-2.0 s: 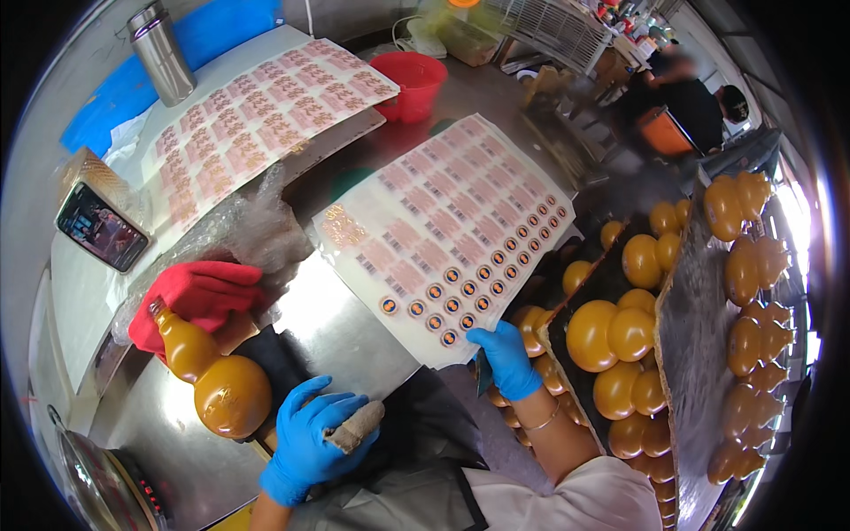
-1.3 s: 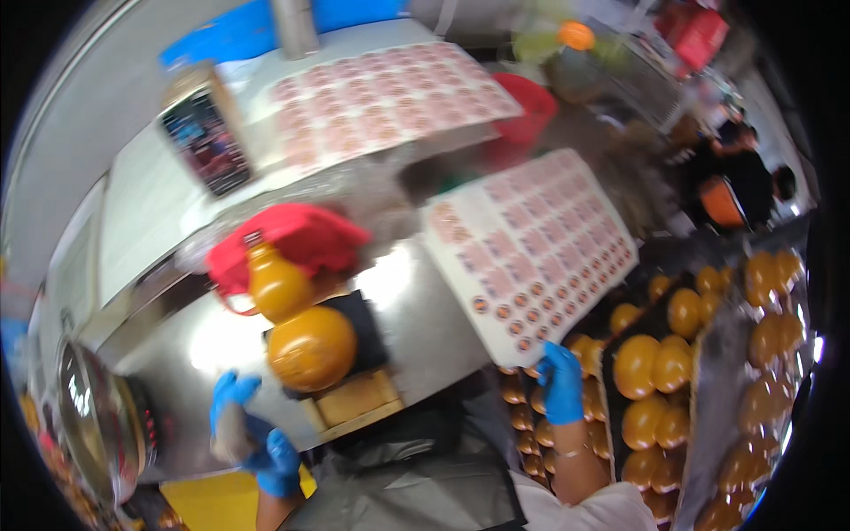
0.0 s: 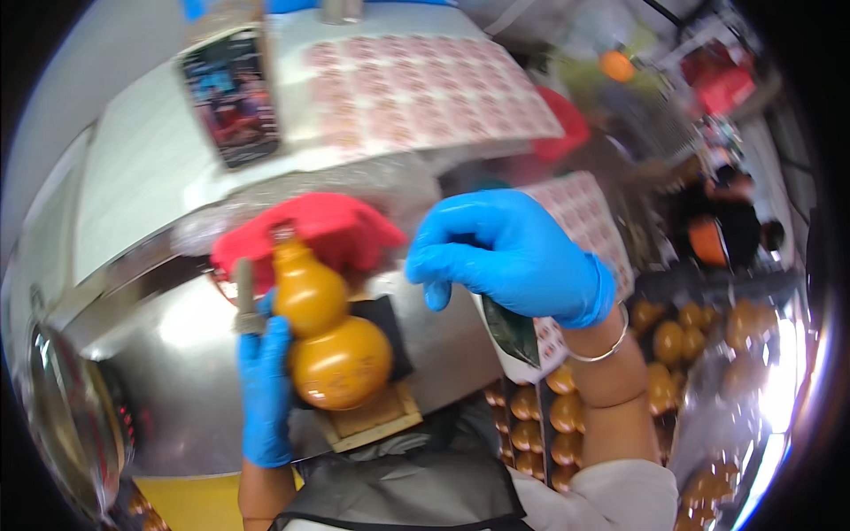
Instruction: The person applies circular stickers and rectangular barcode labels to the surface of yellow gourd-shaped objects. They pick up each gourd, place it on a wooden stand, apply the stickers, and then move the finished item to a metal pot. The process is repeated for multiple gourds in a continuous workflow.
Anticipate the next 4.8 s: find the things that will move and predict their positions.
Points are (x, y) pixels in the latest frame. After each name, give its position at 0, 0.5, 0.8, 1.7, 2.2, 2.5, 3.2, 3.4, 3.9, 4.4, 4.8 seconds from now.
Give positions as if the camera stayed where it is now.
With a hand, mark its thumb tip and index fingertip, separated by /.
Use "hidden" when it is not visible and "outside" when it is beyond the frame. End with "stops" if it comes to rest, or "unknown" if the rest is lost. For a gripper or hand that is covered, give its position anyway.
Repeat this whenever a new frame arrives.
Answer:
dark green scraper card: (513, 332) (529, 402) (537, 408) (419, 318) (399, 362) (391, 360) (397, 356) (394, 355) (392, 360) (352, 280) (306, 278)
round blue and orange sticker: hidden (550, 355) (568, 369) (316, 307) (316, 312) stops
left hand: (286, 321)/(248, 276) (275, 315)/(248, 269) (273, 315)/(247, 271) (317, 318)/(279, 256) (310, 312)/(270, 252) (313, 312)/(272, 250) (315, 316)/(272, 252) (315, 318)/(272, 252) (310, 310)/(275, 249) (331, 327)/(269, 243) (331, 315)/(272, 251)
right hand: (433, 266)/(427, 272) (547, 357)/(542, 363) (561, 370)/(565, 363) (332, 281)/(356, 272) (333, 313)/(359, 304) (327, 305)/(356, 300) (329, 305)/(359, 301) (327, 305)/(358, 303) (326, 318)/(358, 306) (352, 233)/(349, 246) (297, 261)/(299, 244)

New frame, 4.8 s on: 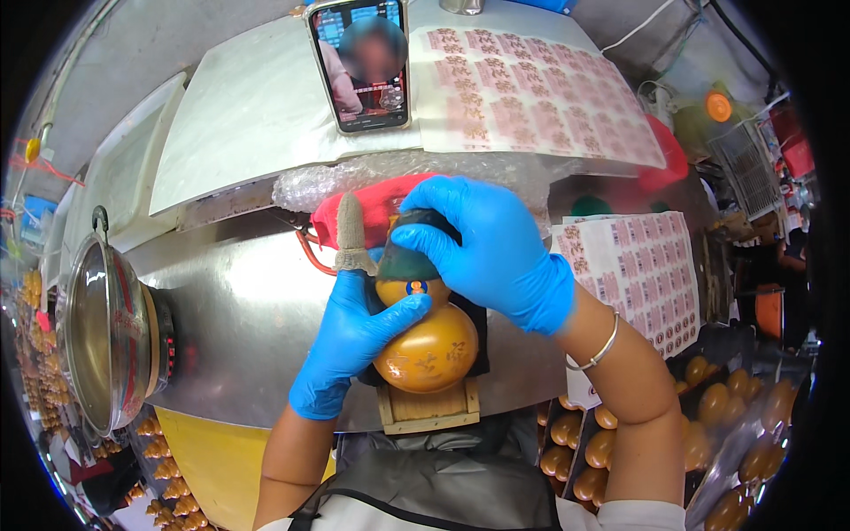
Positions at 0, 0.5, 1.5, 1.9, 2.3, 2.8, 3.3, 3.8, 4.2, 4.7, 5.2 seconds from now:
yellow gourd-shaped bottle: (421, 321) (417, 311) (414, 308) (415, 312) (413, 309) (412, 310) (414, 314) (408, 308) (410, 304) (415, 310) (423, 310)
dark green scraper card: (412, 252) (435, 329) (436, 302) (433, 307) (488, 295) (452, 256) (496, 284) (495, 315) (619, 279) (642, 251) (642, 250)
left hand: (427, 295)/(372, 218) (425, 263)/(392, 186) (419, 251)/(400, 201) (401, 263)/(391, 211) (380, 255)/(381, 206) (389, 280)/(383, 224) (374, 300)/(386, 249) (410, 382)/(340, 280) (410, 377)/(322, 333) (413, 367)/(356, 312) (431, 374)/(388, 322)
right hand: (406, 233)/(410, 216) (458, 344)/(449, 338) (449, 324)/(450, 315) (455, 337)/(449, 327) (456, 309)/(458, 285) (444, 242)/(469, 238) (478, 291)/(489, 277) (537, 278)/(511, 286) (627, 233)/(621, 234) (621, 220)/(626, 213) (621, 221)/(625, 211)

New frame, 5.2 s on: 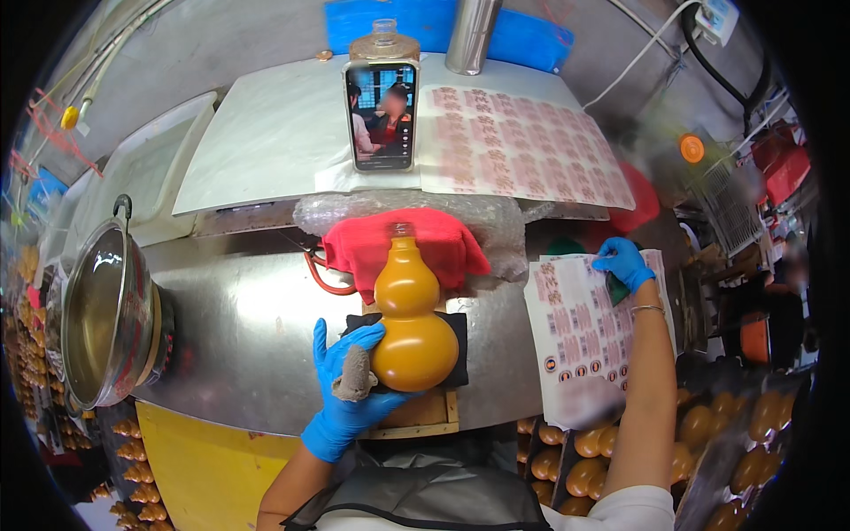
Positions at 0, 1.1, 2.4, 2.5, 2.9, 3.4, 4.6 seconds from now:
dark green scraper card: (616, 289) (484, 400) (449, 419) (451, 418) (453, 414) (489, 368) (447, 417)
rectangular barcode label: (594, 269) (412, 362) (407, 353) (407, 352) (408, 353) (406, 350) (409, 364)
left hand: (415, 384)/(381, 332) (412, 370)/(349, 295) (398, 364)/(347, 288) (397, 363)/(346, 289) (397, 364)/(348, 290) (386, 355)/(341, 287) (397, 354)/(345, 286)
right hand: (596, 263)/(600, 254) (436, 349)/(457, 330) (429, 367)/(450, 353) (426, 363)/(449, 352) (431, 357)/(453, 353) (509, 314)/(490, 319) (437, 357)/(454, 324)

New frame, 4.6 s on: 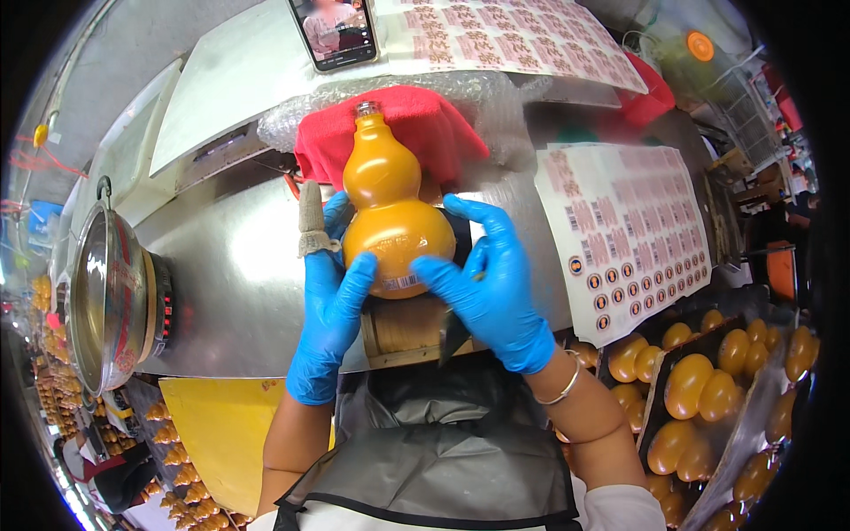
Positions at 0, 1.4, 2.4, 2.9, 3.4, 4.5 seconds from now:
yellow gourd-shaped bottle: (392, 212) (392, 213) (389, 217) (394, 214) (396, 211) (573, 364)
dark green scraper card: (453, 332) (494, 251) (456, 318) (436, 290) (493, 265) (634, 367)
left hand: (382, 257)/(316, 189) (398, 220)/(342, 153) (378, 307)/(378, 248) (407, 294)/(362, 227) (401, 289)/(423, 242) (469, 291)/(388, 252)
right hand: (430, 253)/(451, 215) (523, 195)/(484, 202) (427, 318)/(443, 323) (441, 324)/(449, 326) (503, 259)/(509, 242) (628, 263)/(631, 253)

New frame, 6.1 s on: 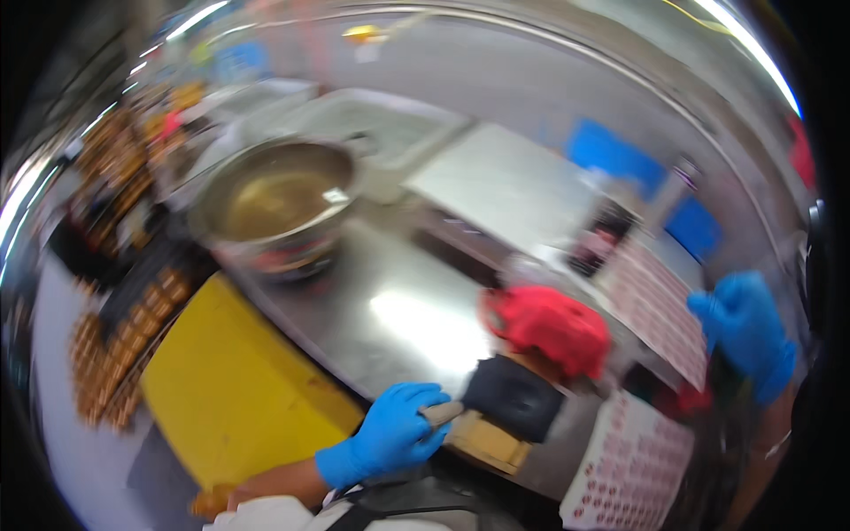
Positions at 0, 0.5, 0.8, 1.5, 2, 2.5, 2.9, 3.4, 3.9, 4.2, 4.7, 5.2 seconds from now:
yellow gourd-shaped bottle: (210, 503) (210, 503) (225, 485) (300, 143) (323, 163) (329, 155) (318, 159) (323, 160) (327, 160) (334, 160) (322, 153) (303, 132)
dark green scraper card: (724, 378) (607, 424) (647, 443) (615, 491) (596, 496) (577, 489) (575, 496) (570, 497) (570, 498) (569, 507) (590, 492) (619, 478)
left hand: (453, 421)/(468, 406) (204, 470)/(186, 469) (201, 473)/(187, 462) (223, 156)/(235, 160) (291, 167)/(286, 164) (281, 180)/(284, 163) (275, 182)/(270, 169) (280, 188)/(277, 170) (291, 191)/(286, 173) (292, 177)/(287, 171) (283, 166)/(281, 163) (251, 114)/(246, 106)
right hand: (713, 325)/(725, 347) (585, 380)/(606, 381) (663, 407)/(644, 416) (645, 443)/(625, 463) (618, 451)/(603, 469) (599, 443)/(584, 464) (603, 444)/(585, 466) (603, 444)/(582, 470) (606, 446)/(581, 472) (601, 453)/(581, 477) (636, 453)/(598, 473) (660, 449)/(634, 456)

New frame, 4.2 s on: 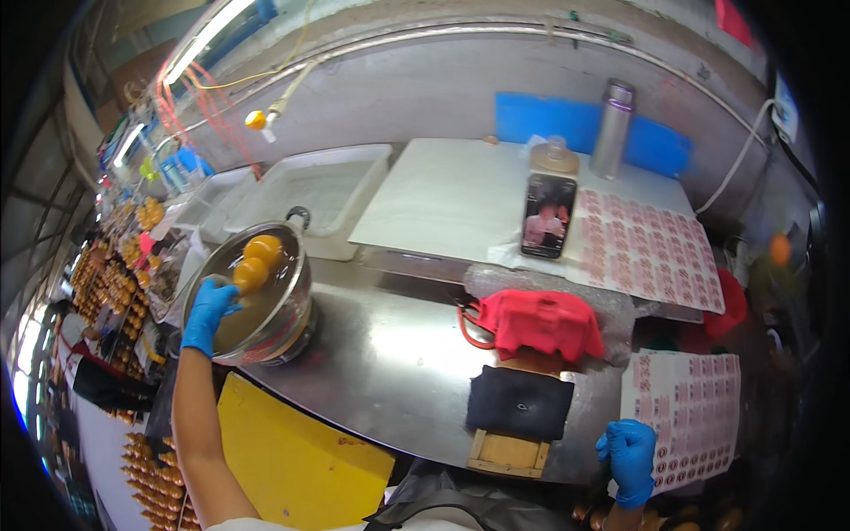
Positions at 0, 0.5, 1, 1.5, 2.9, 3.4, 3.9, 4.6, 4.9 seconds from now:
yellow gourd-shaped bottle: (256, 263) (247, 259) (219, 250) (520, 389) (529, 377) (537, 363) (534, 374) stops
dark green scraper card: (600, 483) (619, 459) (654, 427) (658, 396) hidden hidden (565, 425) (547, 464) (553, 453)
gold Chinese character decal: (644, 373) (644, 373) (644, 373) (644, 373) (648, 360) (604, 360) (534, 357) (532, 397) (533, 395)
left hand: (235, 290)/(228, 286) (225, 282)/(223, 279) (176, 254)/(170, 247) (528, 319)/(520, 312) (518, 427)/(503, 353) (530, 428)/(514, 349) (511, 361)/(493, 322) (505, 393)/(500, 363) (521, 406)/(507, 356)
right hand: (612, 421)/(603, 449) (653, 403)/(621, 438) (686, 378)/(661, 398) (647, 364)/(659, 350) (646, 353)/(650, 343) (538, 419)/(530, 396) (554, 364)/(553, 366) (547, 409)/(566, 378) (541, 409)/(559, 370)

